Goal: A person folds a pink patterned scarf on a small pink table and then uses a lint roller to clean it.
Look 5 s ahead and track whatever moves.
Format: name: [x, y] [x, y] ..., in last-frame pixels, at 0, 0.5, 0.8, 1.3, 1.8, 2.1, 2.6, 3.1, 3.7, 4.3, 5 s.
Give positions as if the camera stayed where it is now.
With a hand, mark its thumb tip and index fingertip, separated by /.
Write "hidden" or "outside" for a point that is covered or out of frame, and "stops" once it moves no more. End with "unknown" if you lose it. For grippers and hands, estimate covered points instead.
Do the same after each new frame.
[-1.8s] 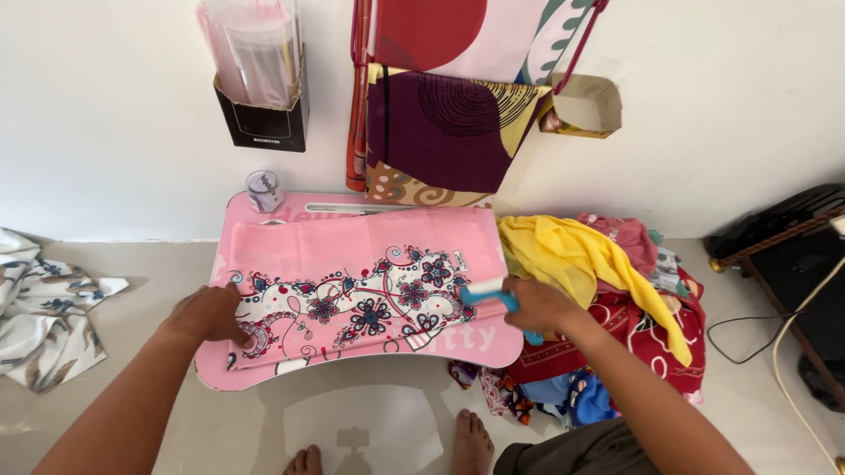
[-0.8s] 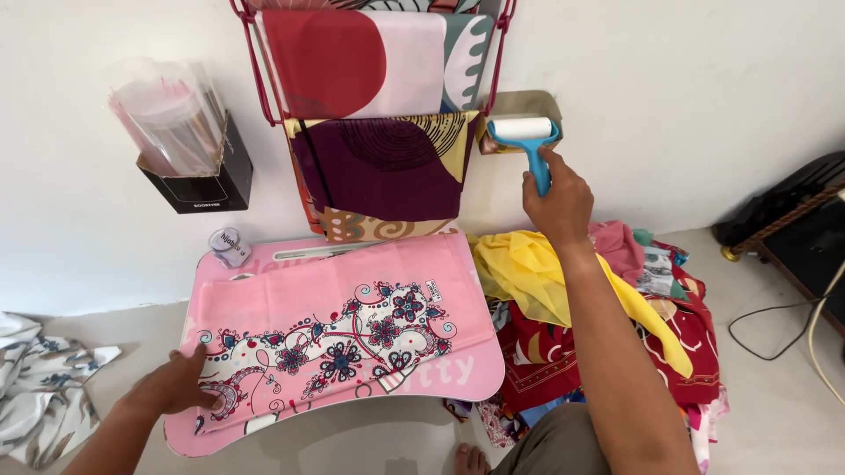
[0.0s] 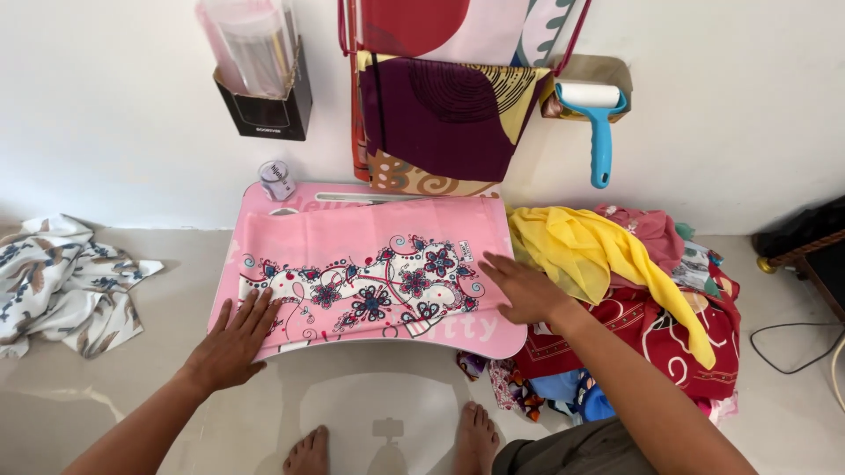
pink patterned scarf: [374, 270] [379, 285] [383, 296] [378, 293] [384, 275] [384, 267] [382, 268] [379, 267] [378, 281] stops
left hand: [264, 362]/[273, 299] [257, 360]/[273, 319] [246, 366]/[271, 326] [241, 352]/[260, 326] [237, 284]/[257, 274] [251, 237]/[263, 248] [261, 258]/[256, 260] [249, 258]/[250, 263] [246, 286]/[245, 290] [241, 291]/[242, 293] [240, 301]/[236, 294]
right hand: [505, 306]/[481, 263] [491, 361]/[494, 317] [500, 353]/[494, 331] [514, 331]/[511, 330] [514, 270]/[518, 274] [505, 235]/[511, 242] [497, 255]/[502, 258] [504, 242]/[508, 244] [500, 261]/[504, 265] [502, 259]/[505, 259] [500, 266]/[503, 256]

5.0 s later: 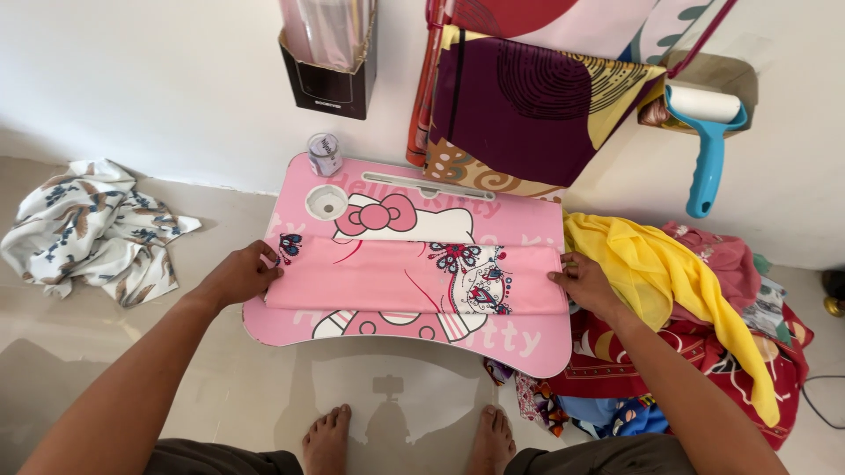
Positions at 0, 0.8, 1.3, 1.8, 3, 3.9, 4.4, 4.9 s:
blue lint roller: [710, 131] [710, 131] [710, 131] [710, 131] [715, 125] [465, 271] [547, 274] [329, 276]
left hand: [273, 273]/[269, 265] [316, 264]/[313, 236] [336, 286]/[318, 242] [312, 279]/[293, 237] [353, 334]/[351, 288] [357, 342]/[352, 302] [357, 353]/[343, 327] [385, 410]/[371, 396]
right hand: [552, 273]/[555, 262] [521, 269]/[527, 237] [494, 279]/[510, 244] [514, 273]/[532, 240] [701, 172]/[722, 152] [489, 283]/[482, 265] [577, 289]/[571, 269] [358, 287]/[348, 264]

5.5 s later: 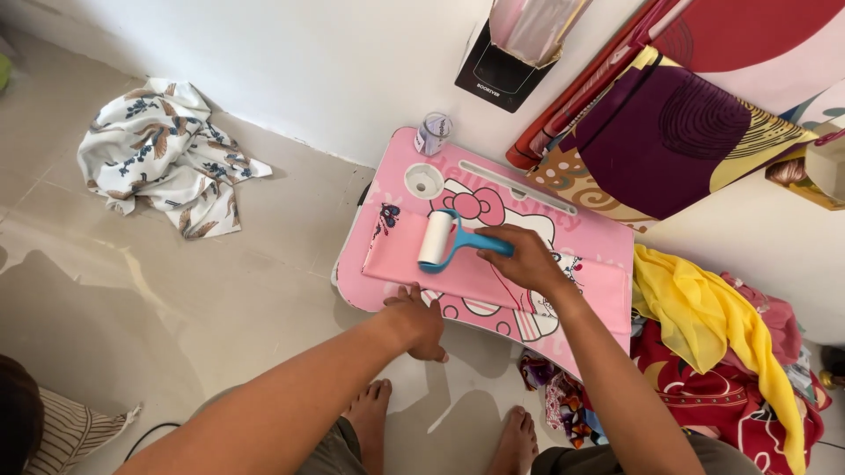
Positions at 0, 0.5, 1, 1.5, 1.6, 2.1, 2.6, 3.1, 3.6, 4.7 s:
blue lint roller: [458, 239] [447, 227] [555, 273] [451, 231] [435, 226] [453, 246] [398, 243] [408, 252] [434, 235] [541, 266]
left hand: [447, 359]/[432, 303] [411, 299]/[395, 285] [413, 275]/[392, 239] [382, 243]/[370, 225] [382, 244]/[371, 227] [376, 230]/[367, 230] [385, 201]/[378, 184] [393, 196]/[386, 177] [378, 232]/[369, 207] [374, 262]/[384, 219]
right hand: [482, 255]/[477, 235] [474, 241]/[467, 221] [585, 291]/[580, 271] [476, 249]/[471, 229] [459, 245]/[456, 225] [483, 262]/[474, 242] [425, 258]/[418, 240] [434, 270]/[426, 250] [461, 252]/[452, 233] [574, 281]/[566, 265]

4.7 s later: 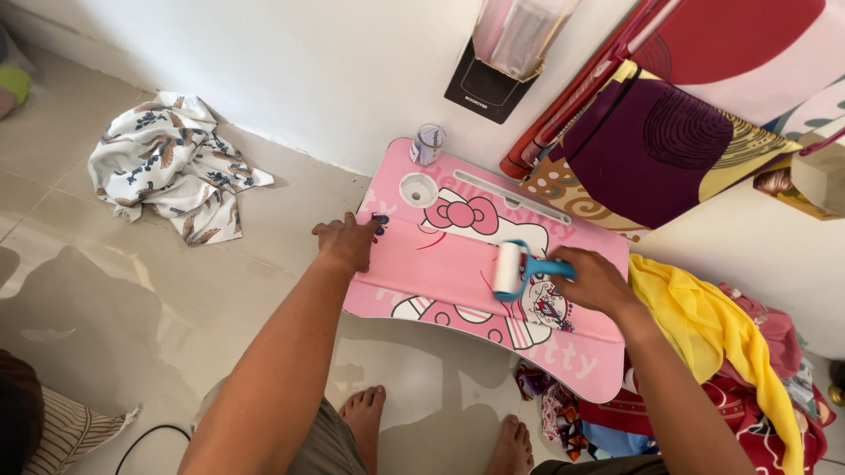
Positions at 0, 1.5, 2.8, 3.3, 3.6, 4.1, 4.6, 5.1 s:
blue lint roller: [528, 267] [452, 243] [596, 297] [529, 269] [619, 293] [548, 291] [624, 318] [577, 280]
left hand: [362, 265]/[372, 223] [363, 255]/[371, 235] stops
right hand: [557, 280]/[550, 265] [477, 255]/[471, 240] [625, 310]/[619, 297] [557, 280]/[548, 265] [646, 307]/[638, 289] [577, 305]/[567, 288] [654, 336]/[646, 319] [602, 295]/[595, 277]

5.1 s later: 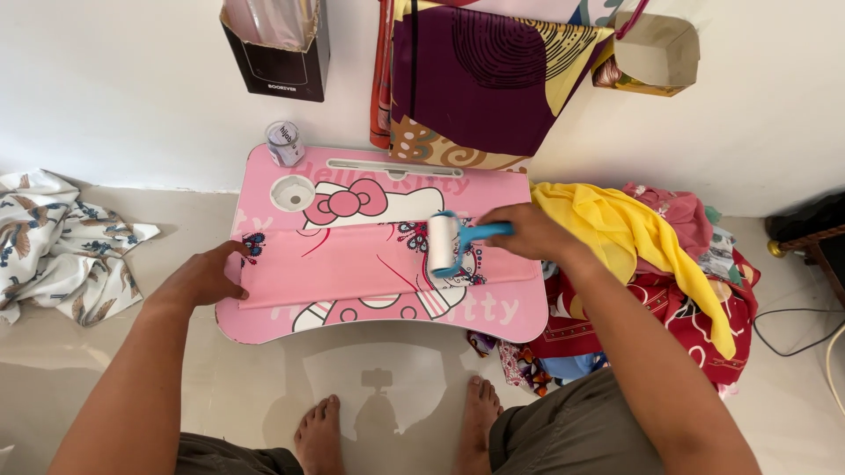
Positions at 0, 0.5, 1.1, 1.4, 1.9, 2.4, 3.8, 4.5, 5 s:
blue lint roller: [463, 237] [537, 237] [515, 254] [550, 247] [475, 231] [536, 239] [450, 236] [537, 223] [704, 67]
left hand: [242, 297]/[246, 255] [242, 297]/[245, 255] [236, 295]/[244, 255] [236, 297]/[244, 256] [236, 298]/[243, 257] [234, 298]/[242, 256] [237, 298]/[241, 255] [225, 301]/[232, 252] [228, 304]/[234, 260]
right hand: [490, 244]/[480, 228] [563, 244]/[559, 229] [547, 257]/[534, 245] [587, 252]/[572, 239] [506, 237]/[495, 221] [570, 248]/[559, 234] [478, 238]/[468, 228] [571, 240]/[561, 222] [681, 115]/[700, 100]

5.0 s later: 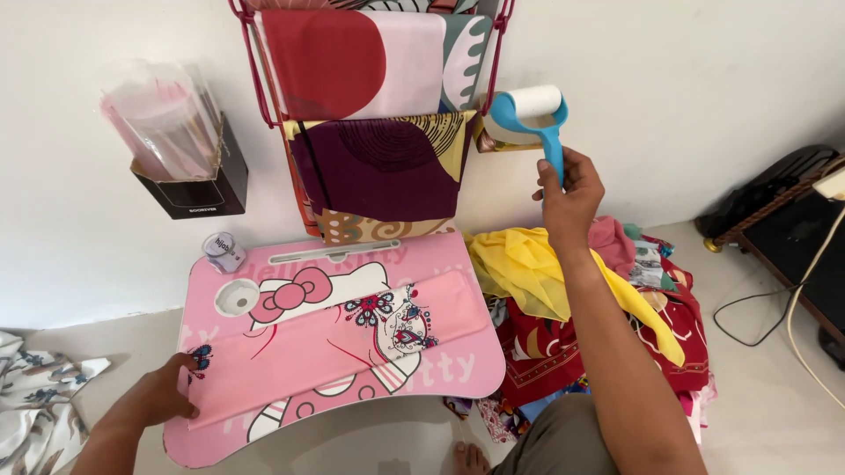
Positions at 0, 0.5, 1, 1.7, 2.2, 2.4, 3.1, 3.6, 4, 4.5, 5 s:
pink patterned scarf: [337, 343] [337, 343] [337, 343] [337, 343] [341, 336] [335, 336] [335, 338] [369, 324] [382, 315] [384, 304] [391, 297]
blue lint roller: [544, 128] [539, 138] [526, 147] stops
left hand: [192, 417]/[195, 369] [201, 373]/[183, 352] [204, 352]/[200, 339] [224, 354]/[209, 341] [222, 347]/[209, 355] [222, 335]/[213, 338] [249, 302]/[241, 301] [282, 278]/[279, 276] [366, 256]/[362, 251] [369, 244]/[368, 233] [420, 349]/[418, 322]
right hand: [543, 165]/[554, 151] [539, 166]/[551, 156] [525, 173]/[556, 151] [505, 200]/[532, 170] [344, 351]/[337, 313] [307, 397]/[306, 328] [221, 378]/[254, 314] [299, 340]/[308, 287] [365, 316]/[384, 257] [396, 289]/[380, 252] [387, 283]/[374, 243]

